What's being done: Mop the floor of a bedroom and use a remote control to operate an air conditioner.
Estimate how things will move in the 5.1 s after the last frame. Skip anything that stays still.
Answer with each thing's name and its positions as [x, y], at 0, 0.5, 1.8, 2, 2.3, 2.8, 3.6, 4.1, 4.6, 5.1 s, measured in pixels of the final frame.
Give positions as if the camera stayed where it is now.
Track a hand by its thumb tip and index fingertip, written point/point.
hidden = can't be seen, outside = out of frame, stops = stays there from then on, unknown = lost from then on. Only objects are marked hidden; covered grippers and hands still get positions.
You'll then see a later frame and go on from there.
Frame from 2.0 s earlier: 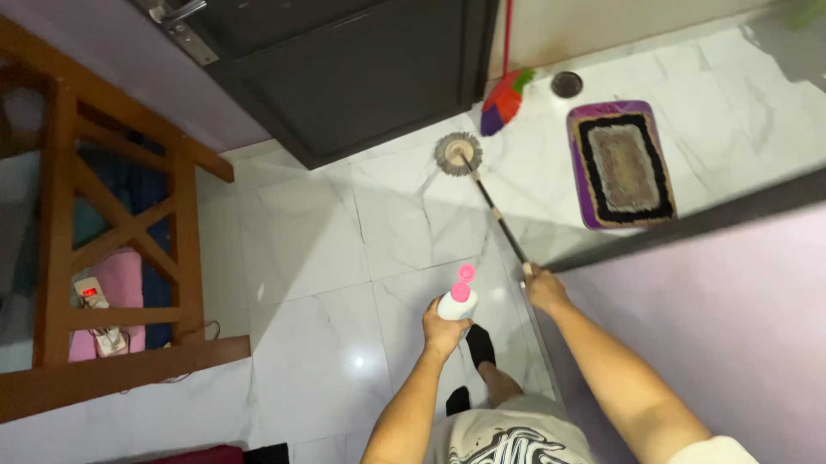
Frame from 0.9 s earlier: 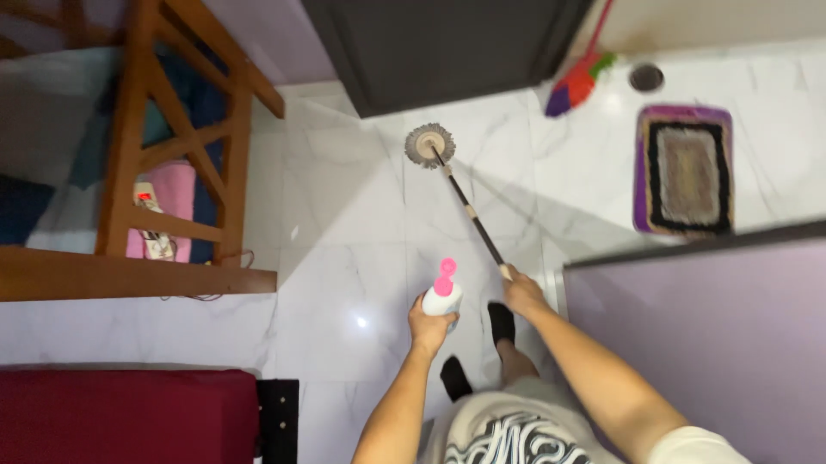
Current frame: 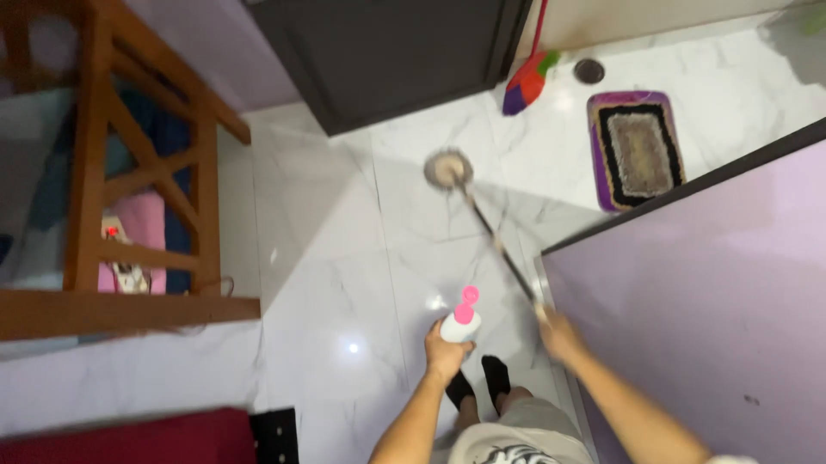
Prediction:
spin mop with round head: [489, 231] [502, 248] [490, 199] [469, 211] [412, 255] [467, 279] [343, 296] [211, 261] [145, 302] [115, 225]
white bottle with pink flip cap: [461, 325] [457, 317] [422, 329] [399, 326] [384, 322] [384, 319] [271, 363] [192, 382] [140, 372] [77, 302]
left hand: [475, 343]/[456, 318] [470, 335]/[453, 310] [433, 344]/[417, 320] [411, 341]/[397, 318] [398, 338]/[385, 317] [392, 337]/[379, 311] [285, 377]/[268, 355] [208, 395]/[187, 377] [157, 379]/[136, 369] [92, 306]/[75, 300]
right hand: [542, 319]/[542, 304] [556, 349]/[555, 330] [498, 273]/[508, 263] [476, 292]/[486, 277] [460, 352]/[465, 330] [503, 384]/[507, 367] [422, 385]/[422, 359] [293, 322]/[291, 301] [241, 331]/[242, 314] [200, 267]/[208, 251]

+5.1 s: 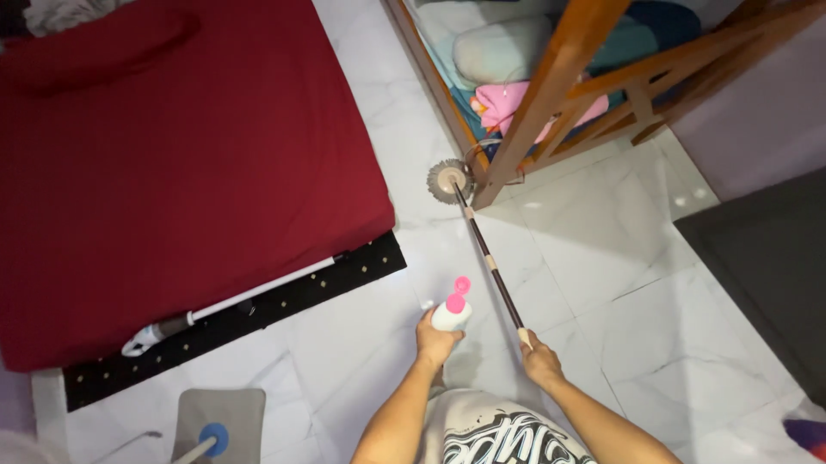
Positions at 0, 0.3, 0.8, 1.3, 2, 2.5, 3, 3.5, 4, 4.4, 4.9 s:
spin mop with round head: [485, 251] [475, 189] [448, 106] [419, 39] outside outside outside outside outside outside outside
white bottle with pink flip cap: [452, 314] [445, 243] [424, 151] [392, 79] outside outside outside outside outside outside outside
left hand: [464, 332]/[448, 308] [456, 257]/[440, 237] [435, 160]/[419, 148] [402, 87]/[387, 77] outside outside outside outside outside outside outside
right hand: [524, 343]/[531, 328] [513, 258]/[518, 248] [486, 159]/[492, 155] [452, 86]/[453, 81] [424, 8]/[426, 9] outside outside outside outside outside outside

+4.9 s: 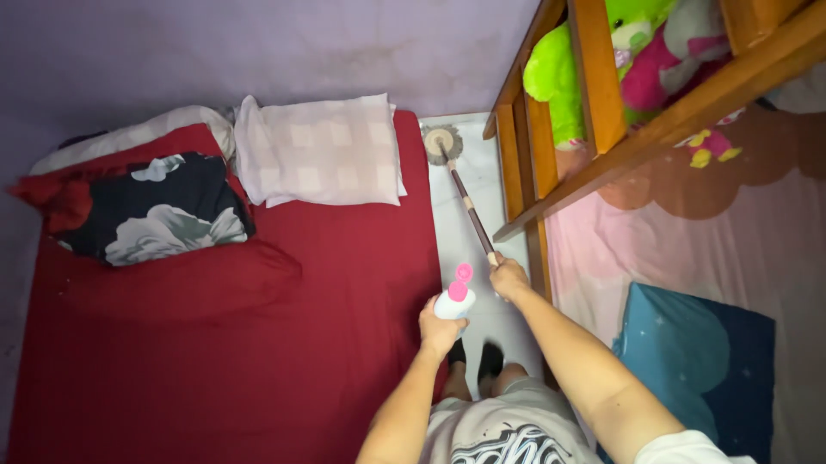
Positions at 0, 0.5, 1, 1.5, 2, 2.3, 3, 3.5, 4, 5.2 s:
spin mop with round head: [465, 196] [476, 207] [466, 214] [488, 265] [432, 223] [434, 238] [447, 217] [411, 233] [403, 253] [428, 288]
white bottle with pink flip cap: [454, 302] [435, 304] [432, 308] [428, 317] [405, 307] [393, 310] [405, 321] [379, 343] [364, 364] [375, 422]
left hand: [468, 320]/[451, 295] [446, 322]/[433, 299] [443, 327]/[431, 301] [436, 338]/[427, 310] [415, 326]/[405, 303] [405, 327]/[395, 305] [418, 336]/[406, 317] [393, 359]/[378, 335] [378, 382]/[363, 357] [388, 442]/[373, 411]
right hand: [492, 269]/[495, 254] [493, 281]/[500, 272] [488, 292]/[495, 282] [505, 365]/[510, 353] [442, 309]/[453, 297] [453, 321]/[459, 309] [451, 300]/[455, 289] [420, 314]/[424, 303] [435, 340]/[435, 325] [456, 369]/[460, 364]

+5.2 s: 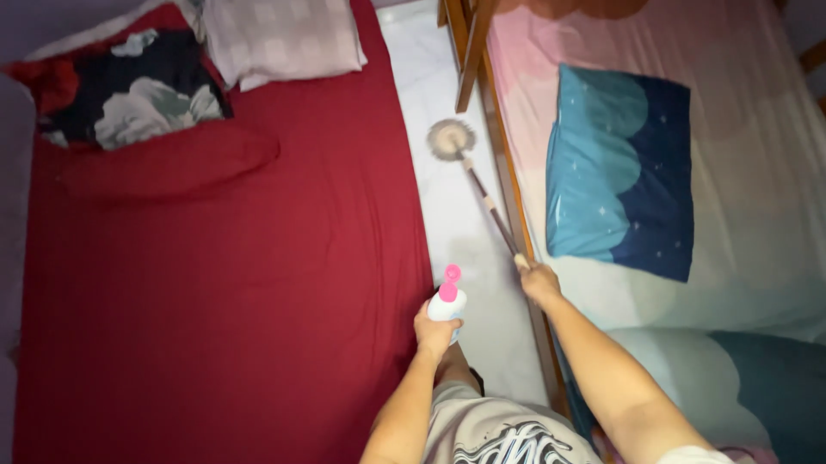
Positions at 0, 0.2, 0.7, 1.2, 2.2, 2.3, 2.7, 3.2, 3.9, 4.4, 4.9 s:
spin mop with round head: [484, 195] [473, 190] [448, 217] [446, 283] outside [454, 451] outside outside outside outside outside
white bottle with pink flip cap: [447, 304] [446, 311] [423, 344] [423, 399] outside outside outside outside outside outside outside
left hand: [461, 320]/[444, 297] [463, 326]/[445, 307] [437, 360]/[423, 338] [438, 420]/[424, 394] outside outside outside outside outside outside outside
right hand: [517, 266]/[520, 265] [492, 262]/[491, 260] [467, 290]/[473, 275] [473, 367]/[479, 346] outside outside outside outside outside outside outside

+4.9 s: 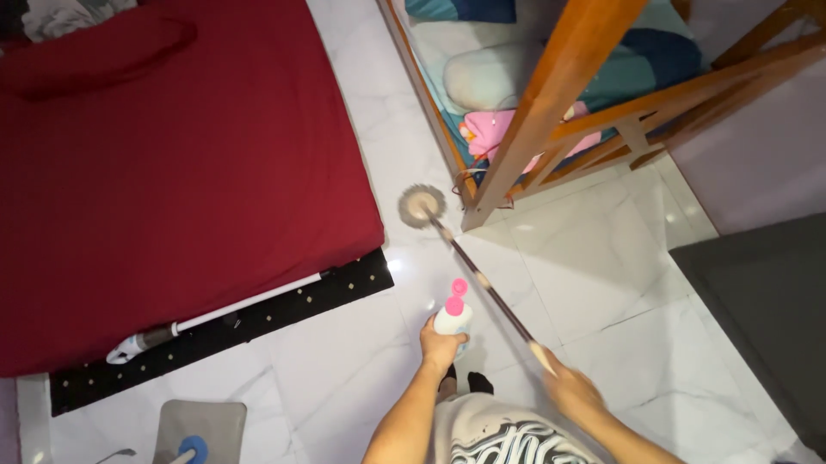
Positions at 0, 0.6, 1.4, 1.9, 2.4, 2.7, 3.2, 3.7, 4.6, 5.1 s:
spin mop with round head: [474, 269] [460, 193] [396, 63] [389, 133] [408, 147] [463, 269] [542, 240] [477, 350] outside outside
white bottle with pink flip cap: [453, 318] [427, 267] [362, 141] [364, 151] [393, 190] [424, 227] [484, 265] [504, 300] [444, 435] outside
left hand: [467, 335]/[451, 314] [440, 281]/[427, 262] [374, 150]/[361, 138] [368, 163]/[364, 147] [391, 204]/[395, 189] [421, 242]/[428, 224] [476, 280]/[487, 263] [488, 308]/[507, 300] [422, 434]/[445, 436] outside
right hand: [549, 377]/[547, 346] [502, 276]/[505, 259] [418, 117]/[424, 108] [430, 204]/[437, 197] [425, 227]/[432, 222] [472, 381]/[480, 372] [507, 315]/[512, 314] [382, 430]/[396, 433] outside outside

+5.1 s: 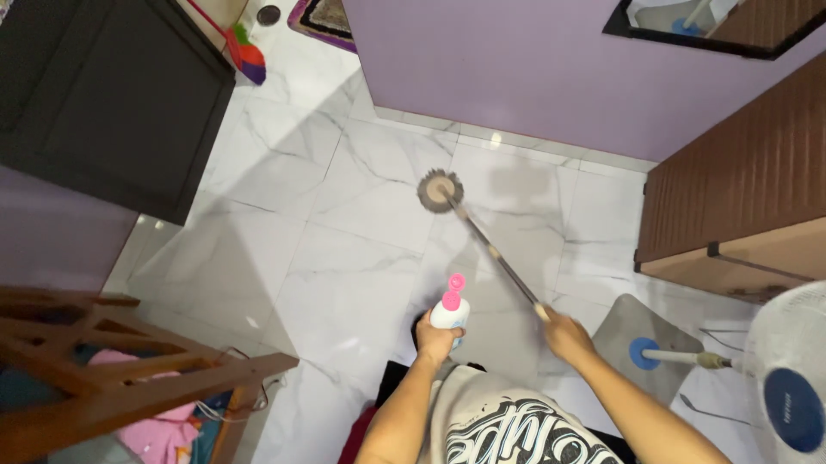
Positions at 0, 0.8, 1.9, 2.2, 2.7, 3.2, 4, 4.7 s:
spin mop with round head: [487, 244] [444, 144] [464, 131] [422, 88] [519, 143] [463, 99] [668, 233] [668, 211]
white bottle with pink flip cap: [449, 313] [418, 228] [437, 168] [426, 153] [440, 137] [460, 131] [570, 181] [591, 185]
left hand: [464, 331]/[450, 310] [427, 243]/[418, 223] [449, 178]/[435, 165] [439, 164]/[423, 152] [453, 149]/[439, 137] [467, 146]/[458, 130] [565, 196]/[571, 179] [581, 198]/[591, 184]
right hand: [550, 324]/[542, 305] [492, 210]/[490, 199] [538, 188]/[537, 189] [479, 138]/[477, 129] [612, 208]/[606, 196] [536, 166]/[531, 154] [698, 341]/[704, 342] [625, 283]/[629, 287]

